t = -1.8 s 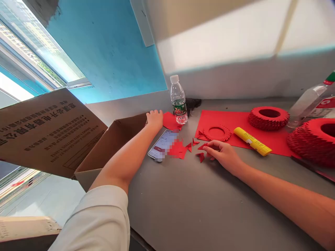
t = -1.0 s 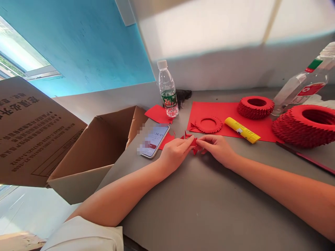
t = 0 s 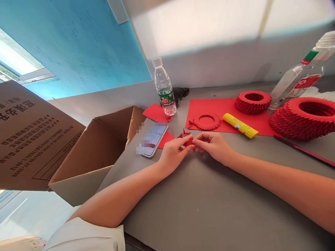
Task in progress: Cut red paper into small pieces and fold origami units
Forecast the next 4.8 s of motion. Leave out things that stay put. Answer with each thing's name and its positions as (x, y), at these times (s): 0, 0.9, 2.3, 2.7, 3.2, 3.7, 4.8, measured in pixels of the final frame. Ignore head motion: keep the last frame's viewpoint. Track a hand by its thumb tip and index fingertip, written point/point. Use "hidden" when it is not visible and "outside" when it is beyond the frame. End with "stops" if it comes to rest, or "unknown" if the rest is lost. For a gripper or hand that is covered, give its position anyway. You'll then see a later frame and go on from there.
folded red paper unit: (186, 133) (192, 138) hidden hidden hidden hidden hidden
left hand: (192, 146)/(193, 137) (191, 148)/(193, 147) (187, 143)/(189, 136) (188, 144)/(190, 137) (188, 145)/(187, 136) stops
right hand: (194, 141)/(193, 145) (194, 137)/(192, 140) (193, 135)/(194, 136) (192, 136)/(193, 137) (192, 137)/(194, 138) (193, 135)/(191, 138) (189, 138)/(189, 142)

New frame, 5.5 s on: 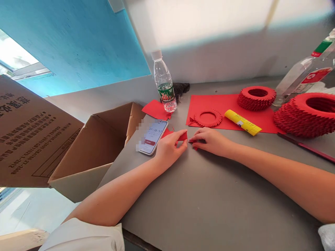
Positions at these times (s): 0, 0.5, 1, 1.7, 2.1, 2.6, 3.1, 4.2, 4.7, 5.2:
left hand: (185, 140)/(187, 132) (185, 141)/(186, 132) (190, 142)/(192, 134) (191, 142)/(194, 136) (189, 141)/(191, 133) (188, 143)/(192, 133) (189, 144)/(193, 135) (187, 141)/(187, 132) (188, 142)/(189, 132) (188, 142)/(191, 134)
right hand: (194, 144)/(191, 144) (195, 134)/(193, 136) (198, 137)/(191, 136) (200, 138)/(191, 137) (197, 139)/(189, 135) (195, 134)/(194, 137) (193, 138)/(193, 141) (196, 137)/(194, 137) (199, 135)/(195, 136) (194, 136)/(194, 134)

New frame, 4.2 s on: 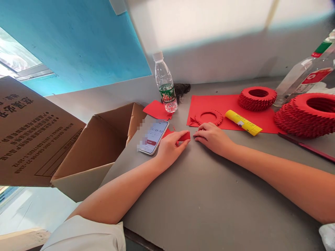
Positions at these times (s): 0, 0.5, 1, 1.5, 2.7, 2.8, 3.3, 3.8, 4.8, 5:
stack of folded red paper units: (185, 137) (186, 137) (187, 137) (187, 137) (186, 136) (186, 136) (190, 139) (187, 135) (194, 142) (193, 141)
left hand: (188, 141)/(188, 132) (189, 141)/(190, 132) (189, 141)/(192, 134) (188, 142)/(191, 134) (188, 141)/(189, 132) (187, 140)/(189, 132) (190, 144)/(193, 135) (187, 139)/(189, 130) (193, 146)/(200, 139) (192, 144)/(197, 136)
right hand: (197, 137)/(195, 137) (199, 135)/(196, 136) (195, 136)/(195, 133) (197, 135)/(195, 131) (195, 135)/(194, 130) (195, 134)/(194, 135) (195, 140)/(196, 144) (193, 140)/(196, 144) (194, 138)/(190, 137) (195, 140)/(191, 137)

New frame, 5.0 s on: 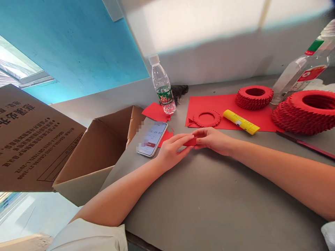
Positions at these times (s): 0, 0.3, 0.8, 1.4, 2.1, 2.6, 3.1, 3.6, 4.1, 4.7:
stack of folded red paper units: (191, 142) (186, 137) (187, 138) (187, 139) (184, 138) (185, 138) (185, 139) (186, 140) (184, 138) (190, 142)
left hand: (190, 145)/(194, 137) (186, 141)/(188, 130) (188, 142)/(190, 132) (188, 142)/(191, 134) (187, 142)/(189, 133) (188, 141)/(188, 133) (188, 143)/(190, 135) (188, 143)/(190, 135) (186, 142)/(188, 134) (190, 147)/(194, 138)
right hand: (193, 141)/(189, 138) (195, 131)/(195, 130) (192, 136)/(192, 138) (190, 138)/(191, 140) (192, 137)/(189, 138) (192, 138)/(190, 139) (192, 138)/(190, 138) (193, 138)/(191, 138) (193, 134)/(193, 134) (194, 141)/(198, 145)

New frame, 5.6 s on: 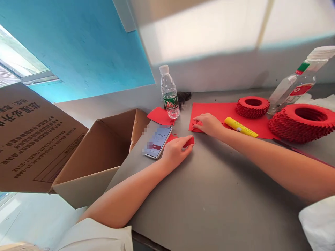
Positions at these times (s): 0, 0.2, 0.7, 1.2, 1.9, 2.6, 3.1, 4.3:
stack of folded red paper units: (189, 142) (188, 141) (187, 141) (193, 145) (195, 145) (195, 145) (195, 145) (195, 148)
folded red paper unit: (196, 124) (192, 131) (195, 131) (197, 141) (199, 142) (198, 143) (198, 143) hidden
left hand: (191, 145)/(193, 137) (190, 144)/(191, 136) (190, 144)/(192, 136) (196, 145)/(200, 141) (196, 146)/(200, 143) (196, 146)/(200, 143) (196, 146)/(200, 143) (198, 149)/(202, 146)
right hand: (195, 125)/(194, 122) (192, 131)/(192, 133) (198, 133)/(195, 133) (203, 141)/(200, 142) (205, 142)/(202, 142) (205, 143)/(202, 144) (205, 144)/(202, 144) (204, 146)/(199, 147)

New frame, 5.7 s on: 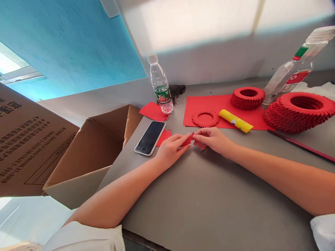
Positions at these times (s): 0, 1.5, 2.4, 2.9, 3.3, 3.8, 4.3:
folded red paper unit: (165, 117) (165, 117) (165, 117) (165, 117) (165, 117) (165, 117) (185, 125)
right hand: (193, 136)/(194, 141) (193, 137)/(192, 143) (189, 140)/(188, 142) (189, 142)/(192, 145) (184, 120)/(184, 125) (166, 118)/(165, 120) (187, 128)/(181, 127)

